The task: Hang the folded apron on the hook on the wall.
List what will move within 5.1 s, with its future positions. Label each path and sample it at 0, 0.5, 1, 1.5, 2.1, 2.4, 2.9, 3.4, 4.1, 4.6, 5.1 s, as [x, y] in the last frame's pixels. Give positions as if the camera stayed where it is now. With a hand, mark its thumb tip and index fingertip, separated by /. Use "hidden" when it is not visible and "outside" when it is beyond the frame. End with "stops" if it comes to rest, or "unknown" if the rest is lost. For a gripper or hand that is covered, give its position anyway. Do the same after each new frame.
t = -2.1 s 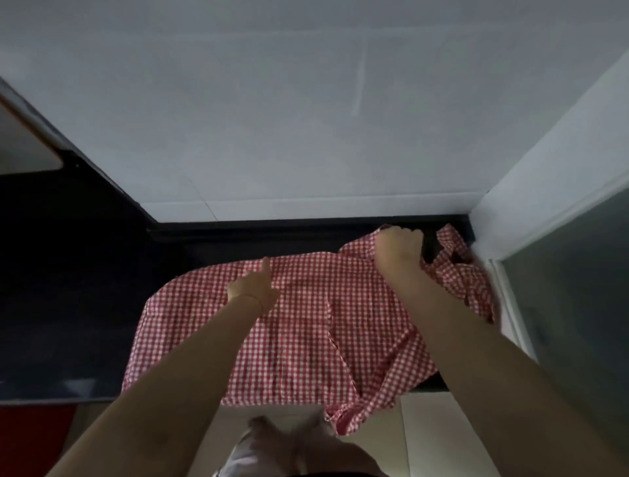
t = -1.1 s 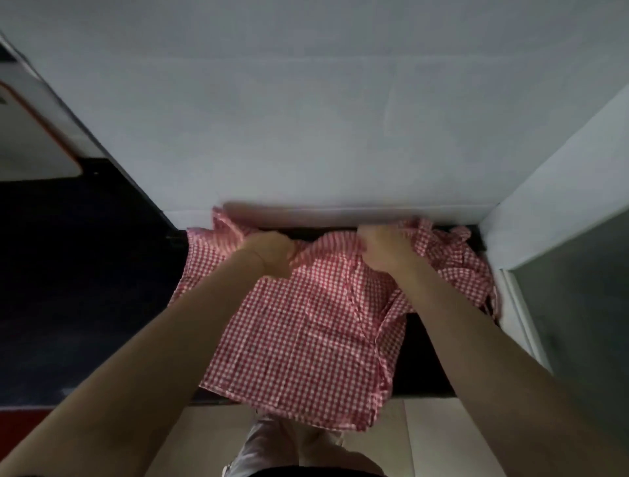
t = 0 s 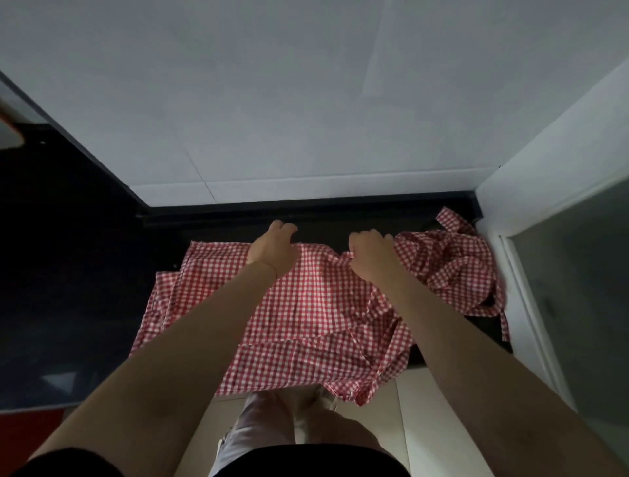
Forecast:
red and white checkered apron: [319, 305] [328, 306] [321, 262] [273, 349] [280, 338] [299, 309] [317, 270] [314, 281] [288, 288] [291, 296] [273, 303]
left hand: [293, 244]/[295, 224] [276, 243]/[272, 242] [207, 96]/[208, 74] [163, 261]/[167, 251] [226, 368]/[226, 344] [261, 348]/[259, 310] [287, 310]/[275, 272] [194, 310]/[176, 311] [171, 362]/[167, 363] [164, 370]/[161, 349] [196, 339]/[191, 314]
right hand: [349, 254]/[350, 251] [403, 242]/[397, 238] [439, 126]/[445, 116] [389, 255]/[404, 246] [323, 369]/[327, 353] [326, 339]/[348, 299] [345, 295]/[360, 251] [262, 329]/[266, 294] [266, 324]/[275, 307] [282, 364]/[283, 371] [318, 345]/[319, 338]

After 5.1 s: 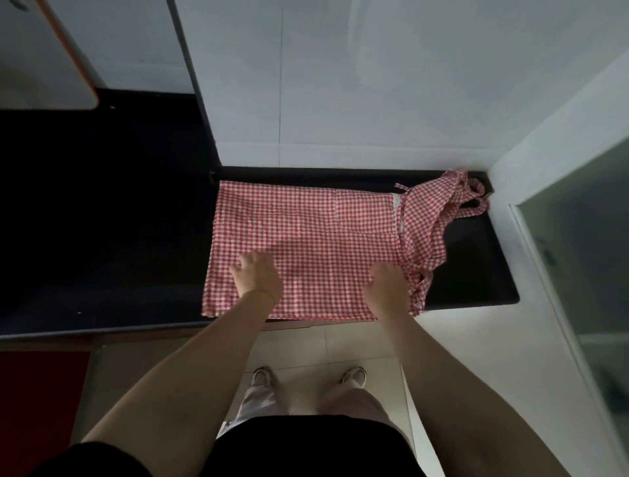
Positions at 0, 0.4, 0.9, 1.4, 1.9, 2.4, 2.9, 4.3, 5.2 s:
left hand: [270, 275]/[263, 256] [338, 268]/[316, 255] [379, 259]/[374, 235] [363, 236]/[346, 225] [357, 262]/[341, 231] [381, 294]/[378, 285] [371, 314]/[361, 302] [360, 264]/[360, 267] [368, 283]/[343, 246]
right hand: [374, 281]/[373, 276] [427, 265]/[427, 270] [445, 215]/[446, 225] [482, 231]/[479, 235] [415, 235]/[421, 234] [407, 261]/[412, 260] [398, 267]/[400, 261] [404, 279]/[403, 275] [453, 280]/[458, 277]

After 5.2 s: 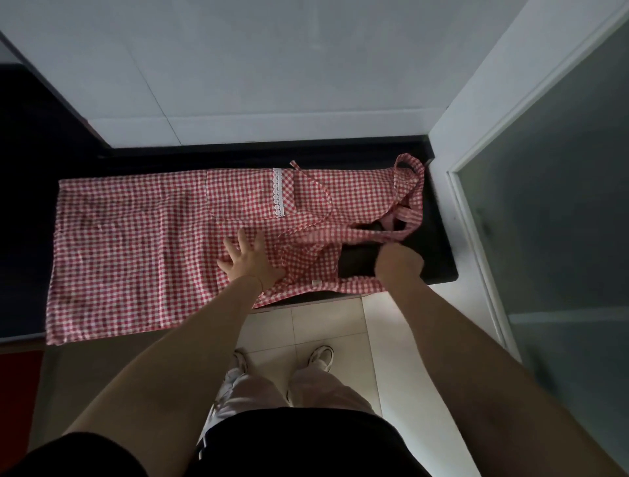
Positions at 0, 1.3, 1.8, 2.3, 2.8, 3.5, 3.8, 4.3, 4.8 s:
red and white checkered apron: [241, 234] [241, 223] [227, 230] [227, 232] [230, 234] [232, 233] [234, 231] [233, 229] [230, 234]
left hand: [285, 269]/[258, 230] [293, 280]/[255, 237] [253, 303]/[252, 268] [256, 301]/[255, 271] [266, 287]/[267, 287] [297, 253]/[296, 270] [275, 256]/[288, 256] [291, 297]/[297, 275] [297, 292]/[301, 280]
right hand: [380, 260]/[387, 256] [314, 247]/[322, 253] [334, 261]/[331, 261] unknown

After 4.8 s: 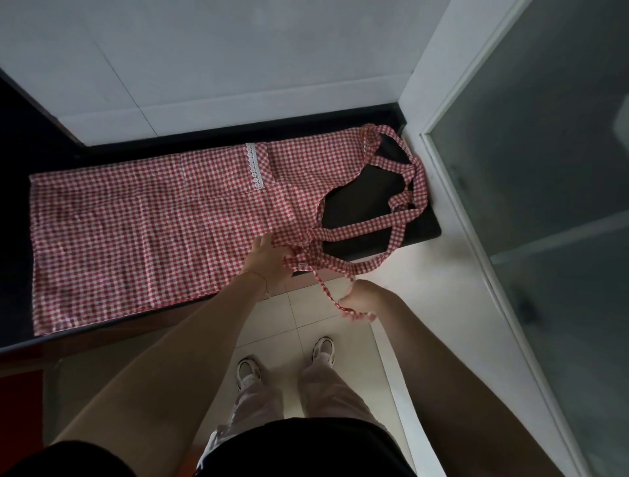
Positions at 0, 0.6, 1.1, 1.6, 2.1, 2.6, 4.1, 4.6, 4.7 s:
red and white checkered apron: [221, 216] [226, 213] [225, 216] [226, 217] [227, 221] [231, 227] [223, 222] [226, 218] [224, 217]
left hand: [293, 264]/[296, 254] [290, 277]/[285, 256] [266, 271]/[269, 268] [235, 262]/[238, 267] [250, 286]/[248, 288] [260, 282]/[254, 257] [261, 253]/[263, 231] [287, 250]/[265, 211] [275, 220]/[257, 203]
right hand: [339, 306]/[346, 316] [303, 245]/[305, 251] [310, 282]/[310, 287] [308, 249]/[310, 259] [315, 277]/[313, 285] [304, 277]/[307, 281] [325, 229]/[329, 224] [346, 216]/[348, 197] [332, 194]/[332, 183]

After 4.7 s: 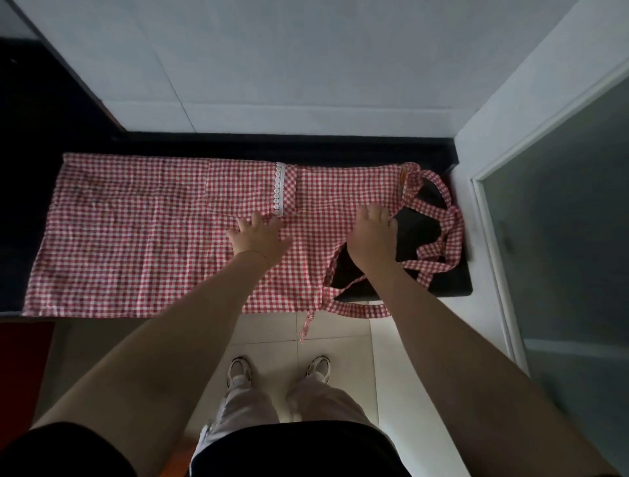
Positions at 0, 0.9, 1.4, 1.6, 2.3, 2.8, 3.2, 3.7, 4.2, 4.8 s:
red and white checkered apron: [241, 228] [243, 228] [230, 228] [224, 228] [219, 220] [229, 219] [234, 214] [232, 213] [221, 224] [201, 221]
left hand: [291, 241]/[278, 218] [282, 198]/[276, 166] [276, 199]/[266, 161] [268, 195]/[256, 159] [298, 182]/[288, 171] [366, 166]/[364, 169] [367, 174]/[366, 171] [358, 142]/[354, 154] [324, 212]/[311, 184] [320, 211]/[294, 171]
right hand: [357, 226]/[360, 213] [301, 173]/[307, 164] [278, 190]/[280, 175] [333, 177]/[353, 165] [386, 169]/[383, 161] [376, 164]/[374, 165] [397, 171]/[387, 168] [380, 167]/[381, 163] [392, 176]/[406, 185] [398, 212]/[400, 194]

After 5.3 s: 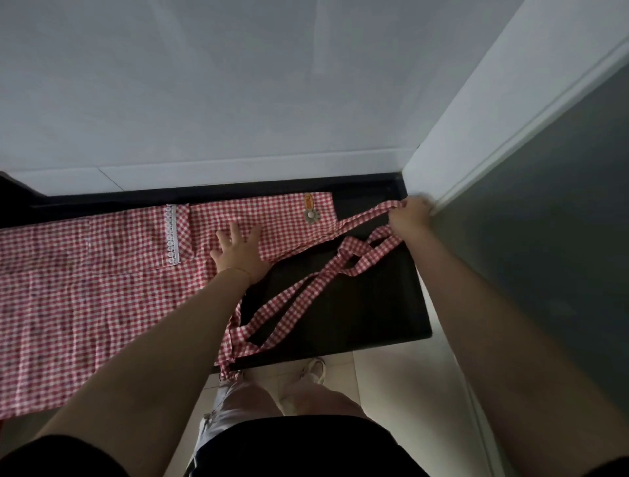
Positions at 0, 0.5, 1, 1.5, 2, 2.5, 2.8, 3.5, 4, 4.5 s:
red and white checkered apron: [133, 290] [134, 289] [156, 282] [207, 274] [181, 287] [175, 300] [154, 293] [204, 256] [205, 244] [210, 263]
left hand: [275, 259]/[258, 222] [269, 259]/[257, 223] [243, 259]/[232, 239] [204, 292]/[198, 260] [136, 393]/[128, 348] [69, 381]/[90, 362] [13, 330]/[27, 327] [52, 253]/[56, 259] [57, 238]/[59, 228] [92, 237]/[82, 247]
right hand: [396, 213]/[399, 208] [387, 239]/[393, 213] [333, 242]/[342, 229] [299, 268]/[313, 241] [149, 389]/[170, 333] [211, 360]/[215, 351] [220, 302]/[233, 301] [219, 227]/[230, 231] [230, 211]/[233, 214] [224, 237]/[238, 232]

